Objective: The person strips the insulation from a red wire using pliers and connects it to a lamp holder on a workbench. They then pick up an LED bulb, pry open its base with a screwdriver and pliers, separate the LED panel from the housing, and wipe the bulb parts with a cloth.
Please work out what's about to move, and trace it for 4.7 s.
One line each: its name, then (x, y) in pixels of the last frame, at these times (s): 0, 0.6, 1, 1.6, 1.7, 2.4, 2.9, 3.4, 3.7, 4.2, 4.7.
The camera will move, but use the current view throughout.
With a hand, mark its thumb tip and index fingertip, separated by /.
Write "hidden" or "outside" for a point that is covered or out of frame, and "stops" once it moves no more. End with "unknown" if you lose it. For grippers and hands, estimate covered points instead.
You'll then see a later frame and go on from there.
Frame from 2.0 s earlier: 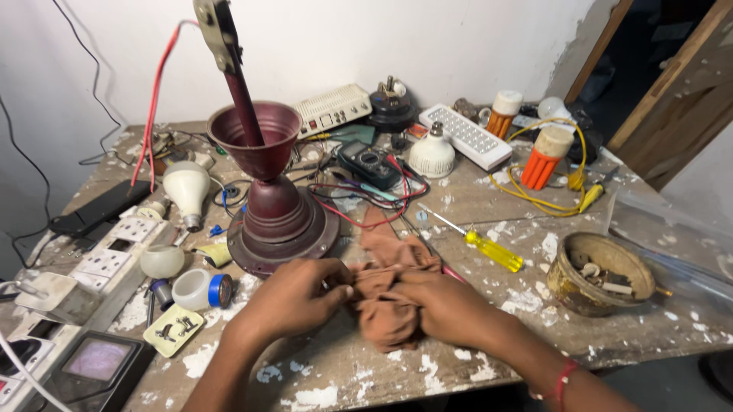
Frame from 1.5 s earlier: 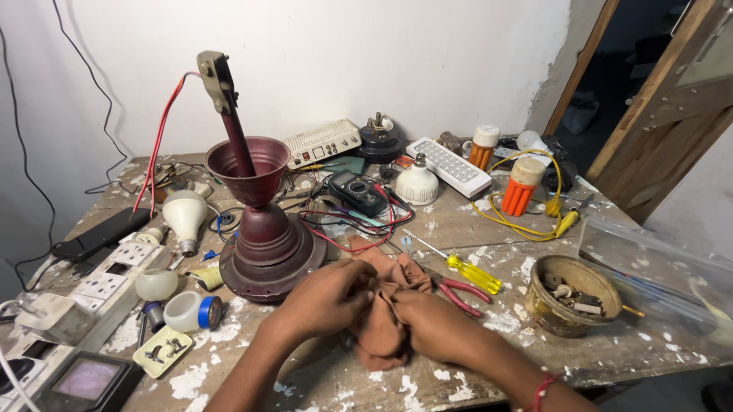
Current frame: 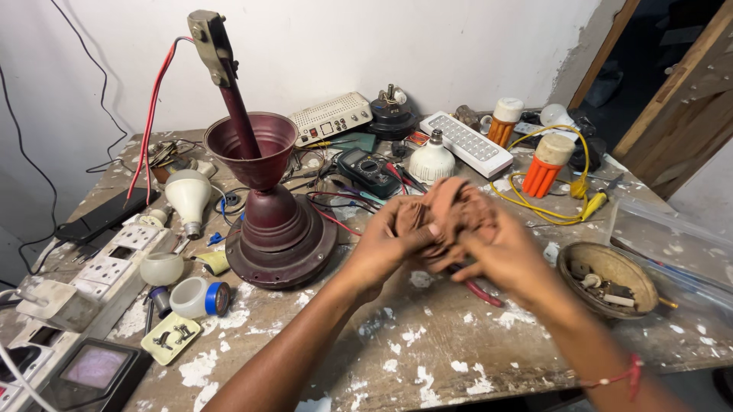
brown cloth rag: (449, 220) (506, 206) (486, 204) (517, 202) stops
white LED bulb with exposed panel: (432, 160) (432, 160) (432, 160) (437, 147) (445, 139) (409, 210) (407, 206) (395, 210) (402, 217) (389, 215) (377, 215)
left hand: (432, 236)/(423, 205) (383, 222)/(372, 211) (379, 221)/(367, 211) (391, 228)/(376, 208) (393, 230)/(375, 207) (409, 243)/(358, 189) (402, 233)/(367, 192) (409, 244)/(357, 186) (407, 255)/(372, 190) (401, 248)/(356, 185) (370, 229)/(342, 175)
right hand: (457, 230)/(456, 199) (525, 205)/(550, 159) (453, 178)/(473, 155) (448, 117)/(450, 111) (466, 111)/(466, 110) (434, 183)/(414, 187) (445, 184)/(433, 185) (426, 191)/(418, 180) (428, 194)/(416, 187) (420, 187)/(400, 179) (409, 203)/(403, 184)

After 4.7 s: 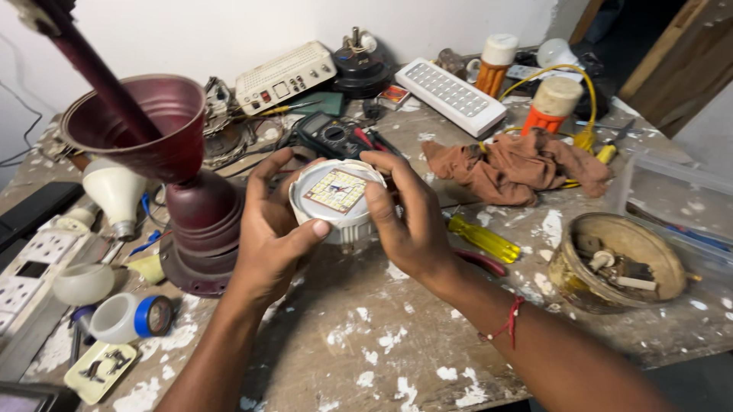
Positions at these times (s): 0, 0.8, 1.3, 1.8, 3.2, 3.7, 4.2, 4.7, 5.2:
white LED bulb with exposed panel: (338, 200) (332, 186) (327, 194) (336, 190) (312, 252) (312, 275) (314, 270) (319, 267) (324, 264)
yellow-handled screwdriver: (464, 229) (464, 229) (464, 229) (464, 229) (470, 224) (453, 193) (384, 210) (374, 209) (360, 222)
left hand: (323, 224)/(289, 152) (323, 229)/(274, 152) (339, 225)/(297, 158) (350, 225)/(298, 155) (333, 307)/(281, 207) (328, 330)/(296, 223) (341, 323)/(294, 223) (348, 319)/(289, 226) (349, 318)/(282, 230)
right hand: (371, 186)/(365, 158) (349, 199)/(362, 144) (345, 205)/(352, 147) (352, 196)/(357, 145) (463, 225)/(464, 210) (449, 200)/(456, 183) (391, 220)/(391, 199) (376, 218)/(380, 195) (364, 233)/(366, 210)

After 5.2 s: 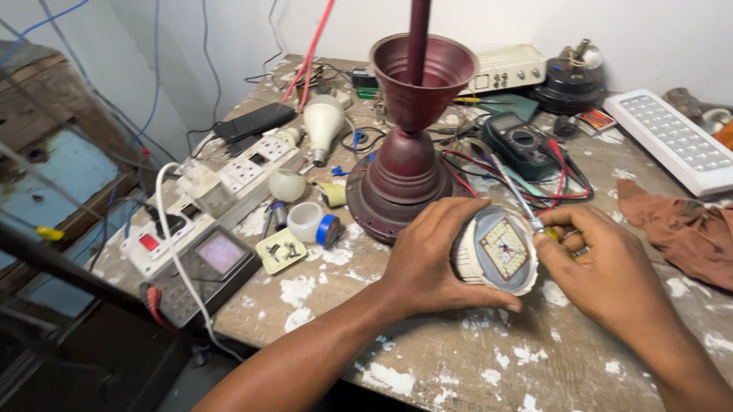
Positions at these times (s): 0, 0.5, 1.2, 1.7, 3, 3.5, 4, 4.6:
white LED bulb with exposed panel: (496, 252) (493, 246) (496, 251) (499, 256) (513, 230) (506, 250) (509, 263) (500, 250)
yellow-handled screwdriver: (542, 229) (544, 230) (560, 233) (565, 231) (580, 229) (570, 225) (565, 230) (663, 263)
left hand: (512, 311)/(483, 203) (503, 288)/(476, 198) (499, 297)/(482, 200) (500, 313)/(489, 206) (496, 286)/(528, 235) (511, 308)/(512, 218) (505, 328)/(491, 212) (508, 313)/(487, 203)
right hand: (541, 241)/(548, 220) (548, 238)/(538, 226) (531, 241)/(530, 227) (536, 233)/(535, 229) (554, 236)/(556, 221) (543, 226)/(545, 218) (539, 231)/(540, 225) (648, 281)/(634, 232)

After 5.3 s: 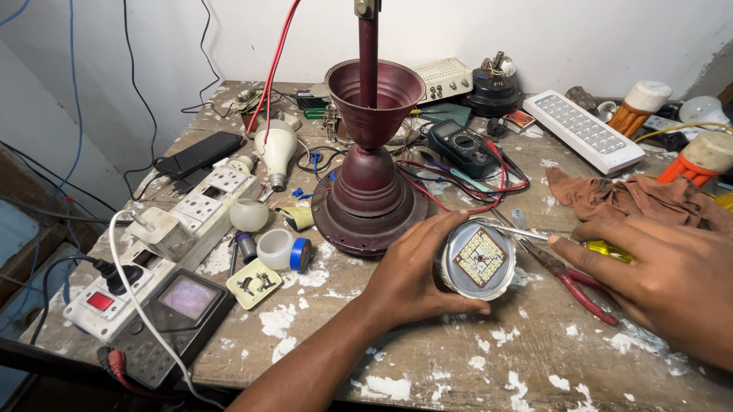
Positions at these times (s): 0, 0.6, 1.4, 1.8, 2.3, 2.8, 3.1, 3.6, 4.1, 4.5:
yellow-handled screwdriver: (584, 245) (576, 230) (566, 143) (567, 151) (578, 184) (606, 215) (614, 220) (611, 232) (600, 238) (590, 197)
left hand: (485, 314)/(463, 209) (482, 308)/(458, 205) (483, 324)/(481, 223) (480, 310)/(467, 207) (479, 307)/(471, 224) (480, 304)/(469, 222) (480, 303)/(468, 222) (480, 300)/(469, 219) (486, 306)/(476, 227) (479, 302)/(473, 224)
right hand: (594, 280)/(552, 241) (611, 266)/(547, 222) (591, 155)/(526, 165) (605, 168)/(533, 165) (588, 220)/(547, 188) (643, 248)/(572, 211) (655, 268)/(574, 215) (647, 283)/(575, 225) (626, 274)/(586, 232) (612, 216)/(572, 197)

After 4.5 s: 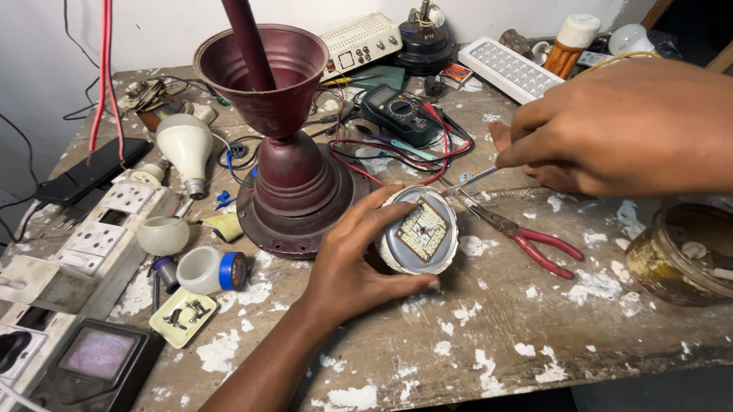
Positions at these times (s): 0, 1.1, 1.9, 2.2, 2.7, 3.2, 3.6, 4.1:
white LED bulb with exposed panel: (418, 231) (416, 246) (401, 243) (400, 241) (397, 235) (392, 232) (384, 225) (386, 224)
yellow-handled screwdriver: (533, 154) (541, 177) (554, 212) (556, 206) (561, 206) (546, 195) (535, 195) (545, 202)
left hand: (433, 289)/(414, 206) (427, 304)/(406, 189) (424, 297)/(390, 187) (423, 295)/(389, 185) (423, 288)/(380, 182) (419, 283)/(374, 179) (412, 271)/(362, 173) (417, 269)/(368, 173)
right hand: (557, 173)/(515, 157) (523, 193)/(486, 176) (562, 227)/(524, 206) (558, 220)/(524, 199) (555, 221)/(523, 202) (537, 214)/(521, 188) (521, 217)/(507, 190) (540, 220)/(519, 193)

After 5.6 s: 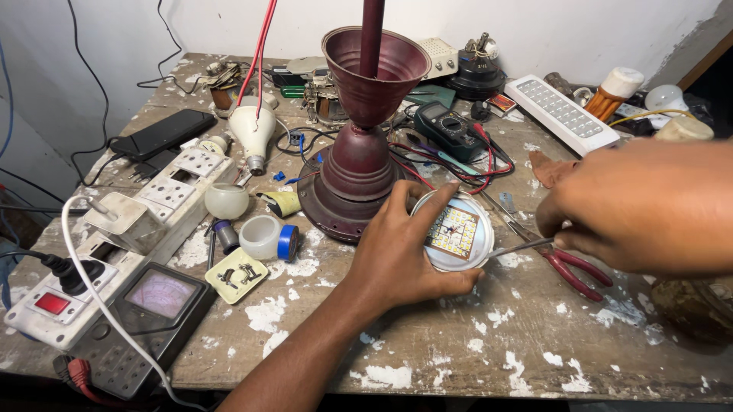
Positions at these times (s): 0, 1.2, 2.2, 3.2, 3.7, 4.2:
white LED bulb with exposed panel: (454, 231) (449, 220) (460, 232) (467, 241) (464, 235) (458, 229)
yellow-handled screwdriver: (573, 233) (583, 283) (593, 257) (569, 253) (563, 264) (572, 282)
left hand: (476, 283)/(452, 182) (460, 251)/(428, 175) (459, 266)/(439, 180) (466, 279)/(450, 186) (466, 266)/(436, 177) (447, 256)/(410, 176)
right hand: (567, 247)/(562, 244) (564, 293)/(552, 259) (601, 269)/(579, 256) (571, 262)/(557, 262) (565, 272)/(558, 270) (572, 295)/(557, 277)

